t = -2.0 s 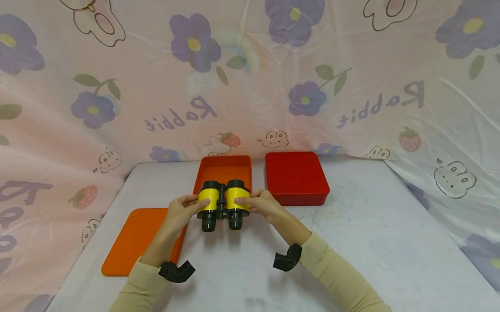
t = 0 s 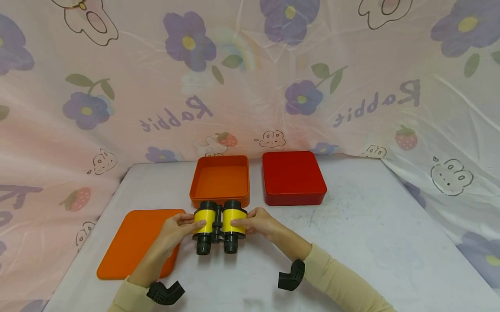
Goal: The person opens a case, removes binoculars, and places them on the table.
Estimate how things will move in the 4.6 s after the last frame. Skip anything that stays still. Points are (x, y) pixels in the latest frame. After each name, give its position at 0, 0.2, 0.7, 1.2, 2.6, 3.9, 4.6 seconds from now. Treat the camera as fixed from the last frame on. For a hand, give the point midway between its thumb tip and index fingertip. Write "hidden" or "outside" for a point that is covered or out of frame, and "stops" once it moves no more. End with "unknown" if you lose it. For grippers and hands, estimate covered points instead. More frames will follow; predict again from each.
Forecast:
yellow and black binoculars: (218, 224) (218, 226) (218, 229) (218, 231) (216, 235) stops
left hand: (200, 220) (200, 222) (200, 225) (200, 227) (200, 232) (197, 233) (196, 222)
right hand: (241, 222) (241, 223) (241, 227) (241, 229) (239, 234) (238, 236) (241, 232)

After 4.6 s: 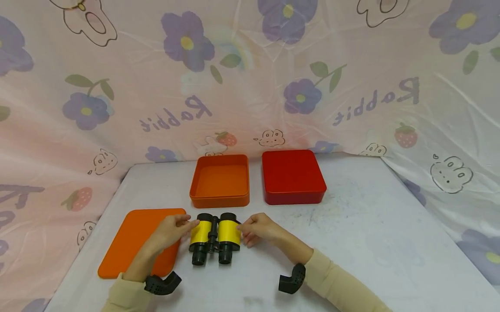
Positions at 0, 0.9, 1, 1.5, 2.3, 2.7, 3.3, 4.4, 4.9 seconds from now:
left hand: (196, 222) (213, 201) (217, 198) (239, 184) (267, 172) (269, 170) (267, 173) (269, 180) (269, 181)
right hand: (241, 231) (255, 210) (258, 207) (275, 190) (306, 175) (320, 172) (329, 174) (324, 177) (324, 177)

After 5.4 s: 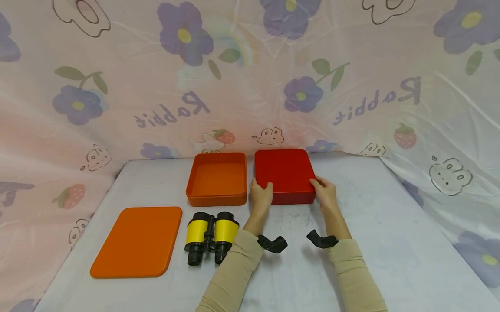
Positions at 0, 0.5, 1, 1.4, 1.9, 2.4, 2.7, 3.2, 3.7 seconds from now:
red square lid: (284, 171) (284, 171) (285, 169) (286, 168) (288, 166) (292, 164) (294, 165) (304, 170) (312, 173)
left hand: (263, 180) (263, 180) (263, 179) (264, 177) (266, 175) (270, 172) (271, 174) (279, 178) (285, 181)
right hand: (317, 178) (317, 178) (318, 177) (319, 175) (322, 172) (325, 171) (327, 172) (339, 177) (349, 178)

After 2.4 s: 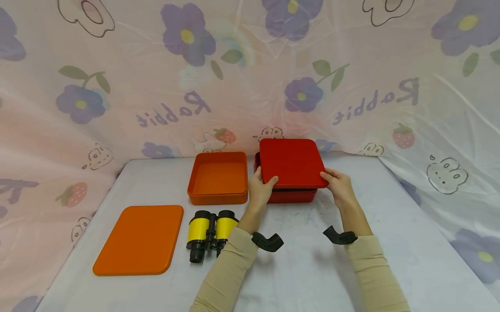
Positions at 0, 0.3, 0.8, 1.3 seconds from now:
red square lid: (292, 163) (294, 164) (304, 169) (312, 172)
left hand: (270, 171) (272, 173) (280, 177) (286, 180)
right hand: (325, 170) (327, 171) (338, 175) (348, 177)

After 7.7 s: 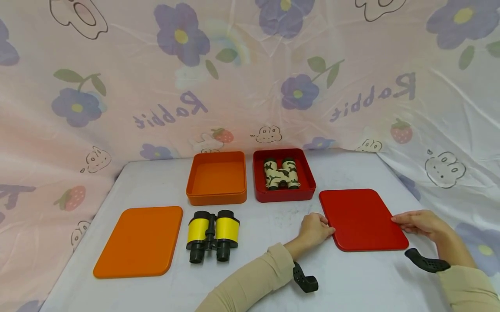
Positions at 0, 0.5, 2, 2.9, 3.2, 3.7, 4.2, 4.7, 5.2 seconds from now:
left hand: (335, 229) (331, 222) (298, 184) (276, 168) (271, 166) stops

